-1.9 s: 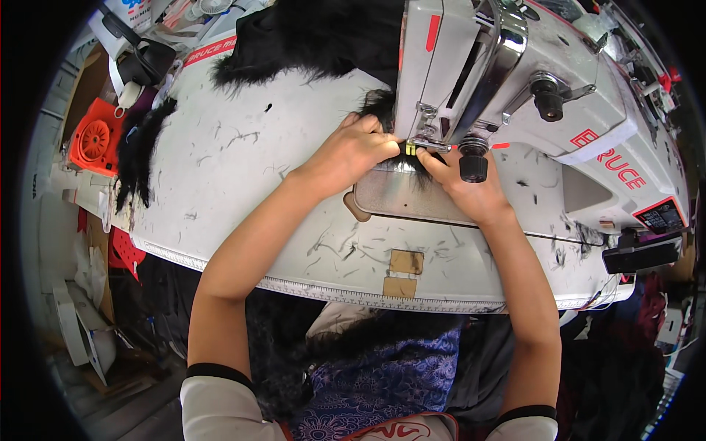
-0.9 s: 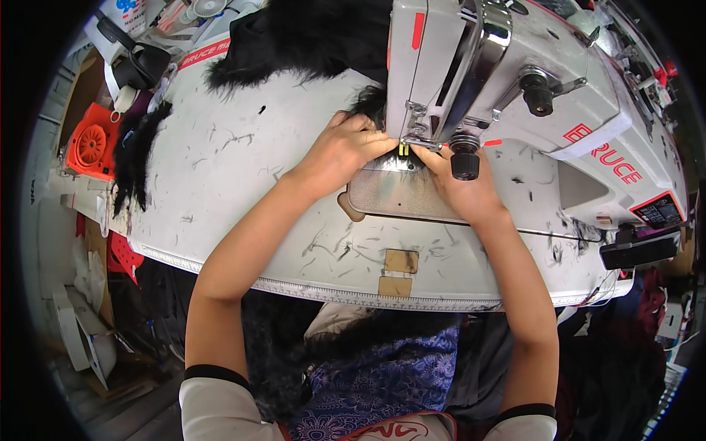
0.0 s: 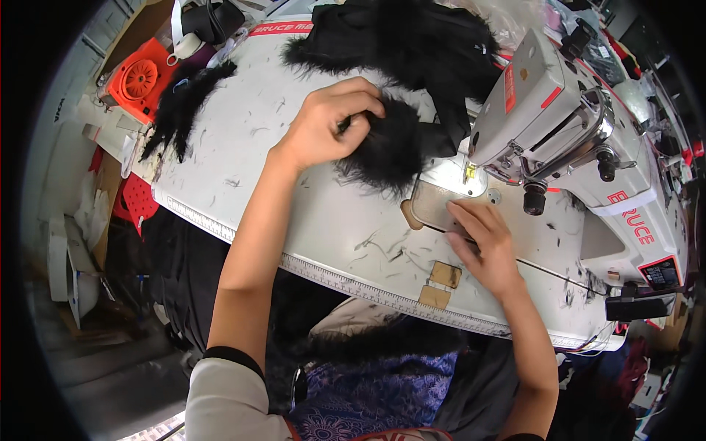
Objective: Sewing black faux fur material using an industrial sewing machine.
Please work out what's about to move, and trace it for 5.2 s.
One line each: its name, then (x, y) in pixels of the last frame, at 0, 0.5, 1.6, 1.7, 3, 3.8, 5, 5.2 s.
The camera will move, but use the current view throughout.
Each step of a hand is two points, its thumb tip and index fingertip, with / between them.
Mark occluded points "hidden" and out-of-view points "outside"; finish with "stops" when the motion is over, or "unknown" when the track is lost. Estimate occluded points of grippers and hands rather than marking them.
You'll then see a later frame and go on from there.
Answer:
black fur-trimmed garment: (388, 138) (393, 209) (418, 239) (416, 238) (412, 232) (407, 228) (434, 177) (402, 166)
left hand: (358, 118)/(376, 113) (367, 161)/(374, 146) (385, 233)/(423, 192) (385, 233)/(421, 190) (383, 240)/(390, 195) (372, 219)/(371, 183) (418, 204)/(436, 188) (386, 204)/(403, 189)
right hand: (457, 232)/(459, 195) (422, 229)/(398, 216) (451, 240)/(431, 253) (452, 241)/(431, 255) (429, 244)/(444, 219) (454, 222)/(448, 211) (431, 182)/(419, 189) (446, 206)/(441, 218)

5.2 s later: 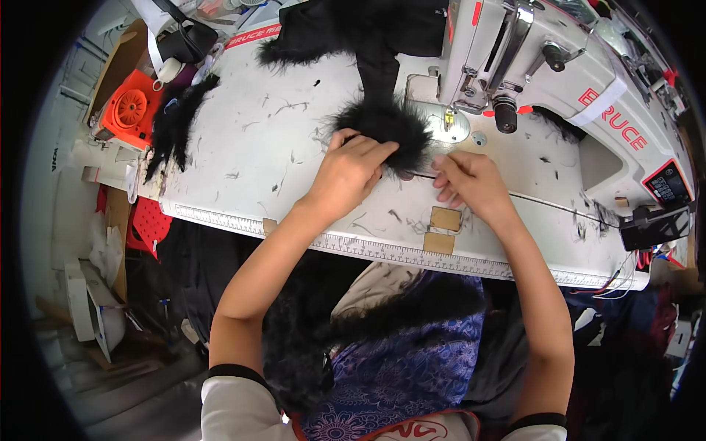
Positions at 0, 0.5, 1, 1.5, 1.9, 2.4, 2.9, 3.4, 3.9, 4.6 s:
black fur-trimmed garment: (386, 129) (407, 42) (420, 75) (423, 93) (421, 99) (419, 98) (421, 95) (417, 96) (417, 95) (426, 134)
left hand: (379, 168)/(392, 150) (400, 45)/(415, 33) (422, 114)/(431, 110) (415, 126)/(431, 117) (418, 145)/(436, 135) (408, 140)/(429, 129) (416, 135)/(437, 127) (420, 139)/(435, 126) (420, 135)/(428, 125) (404, 86)/(409, 68)
right hand: (436, 158)/(436, 173) (490, 141)/(496, 145) (464, 125)/(461, 114) (479, 147)/(476, 141) (483, 149)/(460, 137) (472, 150)/(461, 141) (468, 149)/(467, 137) (478, 155)/(453, 134) (477, 149)/(462, 133) (475, 150)/(465, 133)

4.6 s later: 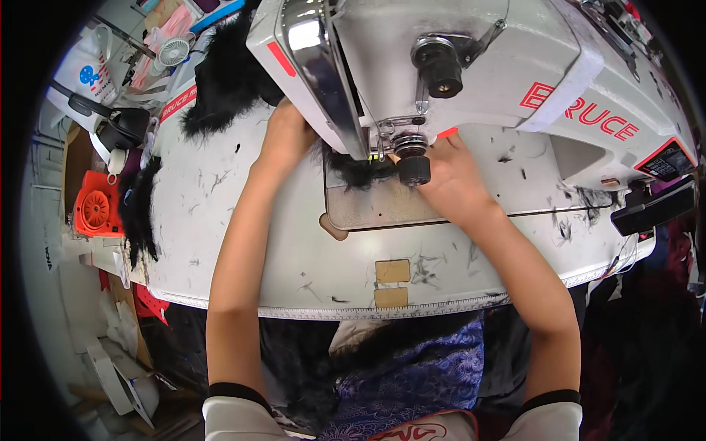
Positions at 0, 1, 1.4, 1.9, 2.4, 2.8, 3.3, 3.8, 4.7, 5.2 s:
black fur-trimmed garment: (355, 168) (356, 174) (363, 178) (369, 180) (373, 168) (374, 173) (390, 160) (374, 165) (357, 166) (371, 173)
left hand: (319, 119)/(320, 97) (329, 170)/(317, 141) (338, 193)/(340, 179) (351, 188)/(358, 167) (352, 179)/(353, 162) (344, 202)/(369, 182) (354, 188)/(371, 172) (349, 108)/(348, 88) (316, 200)/(319, 184) (337, 218)/(348, 201)
right hand: (414, 169)/(397, 154) (406, 173)/(393, 162) (416, 176)/(413, 169) (411, 196)/(388, 182) (421, 178)/(394, 162) (417, 189)/(391, 178) (494, 94)/(500, 81) (409, 90)/(396, 86) (449, 146)/(449, 133) (454, 169)/(460, 167)

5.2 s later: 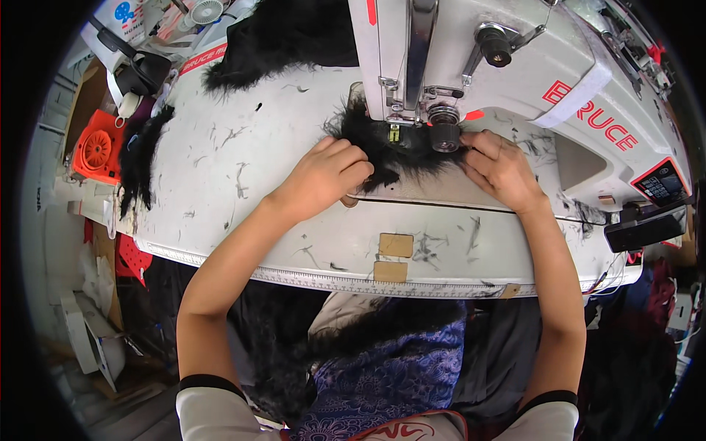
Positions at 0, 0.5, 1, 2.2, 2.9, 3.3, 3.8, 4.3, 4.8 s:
left hand: (350, 191)/(365, 175) (364, 184)/(379, 172) (362, 171)/(380, 163) (388, 172)/(390, 160) (391, 170)/(388, 158) (383, 174)/(390, 164) (372, 176)/(386, 166) (377, 171)/(383, 163) (379, 173)/(390, 150)
right hand: (469, 164)/(475, 162) (471, 175)/(477, 178) (457, 182)/(444, 169) (411, 168)/(414, 159) (423, 166)/(421, 156) (418, 168)/(420, 158) (416, 166)/(419, 155) (413, 170)/(412, 154) (411, 170)/(407, 143)

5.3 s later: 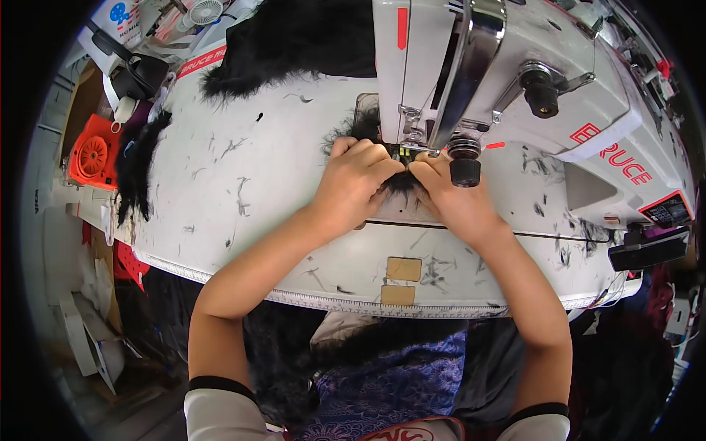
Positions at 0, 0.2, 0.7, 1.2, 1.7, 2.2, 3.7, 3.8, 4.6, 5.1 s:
left hand: (379, 186)/(392, 170) (372, 200)/(399, 179) (365, 214)/(392, 187) (379, 179)/(399, 165) (378, 179)/(398, 163) (369, 176)/(392, 165) (364, 192)/(380, 185) (364, 193)/(380, 185) (370, 205)/(375, 193) (385, 174)/(388, 166)
right hand: (422, 187)/(416, 168) (436, 194)/(416, 177) (439, 197)/(415, 182) (442, 181)/(416, 164) (440, 176)/(411, 159) (449, 182)/(418, 166) (444, 190)/(428, 177) (444, 191)/(430, 179) (441, 201)/(425, 190) (433, 199)/(415, 185)

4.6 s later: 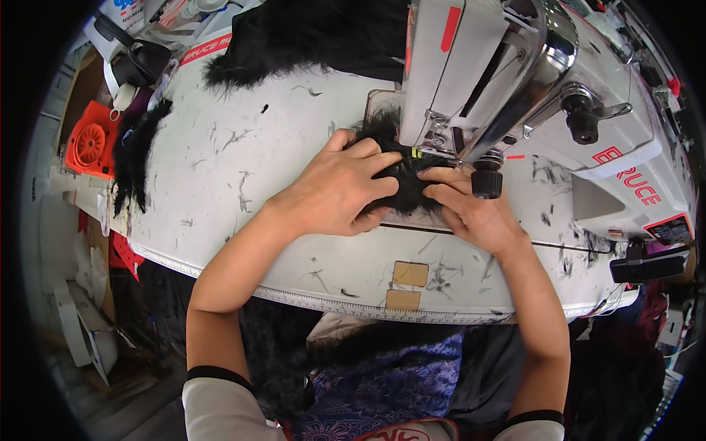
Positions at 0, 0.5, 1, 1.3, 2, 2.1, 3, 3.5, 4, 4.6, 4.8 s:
black fur-trimmed garment: (408, 179) (406, 183) (405, 180) (406, 180) (404, 175) (405, 177) (421, 175) (415, 178) (406, 178) (404, 173) (394, 168)
left hand: (376, 205)/(382, 194) (394, 174)/(397, 167) (394, 162)/(390, 158) (390, 165)/(389, 163) (366, 194)/(392, 183) (367, 187)/(392, 173) (381, 184)/(392, 177) (370, 213)/(378, 196) (368, 208)/(376, 194) (372, 187)/(377, 183) (360, 195)/(372, 185)
right hand: (448, 204)/(433, 193) (441, 202)/(424, 187) (434, 207)/(419, 192) (438, 205)/(420, 191) (438, 208)/(423, 192) (436, 205)/(424, 189) (461, 199)/(450, 178) (453, 204)/(440, 189) (446, 210)/(429, 194) (434, 203)/(422, 186) (433, 204)/(422, 191)

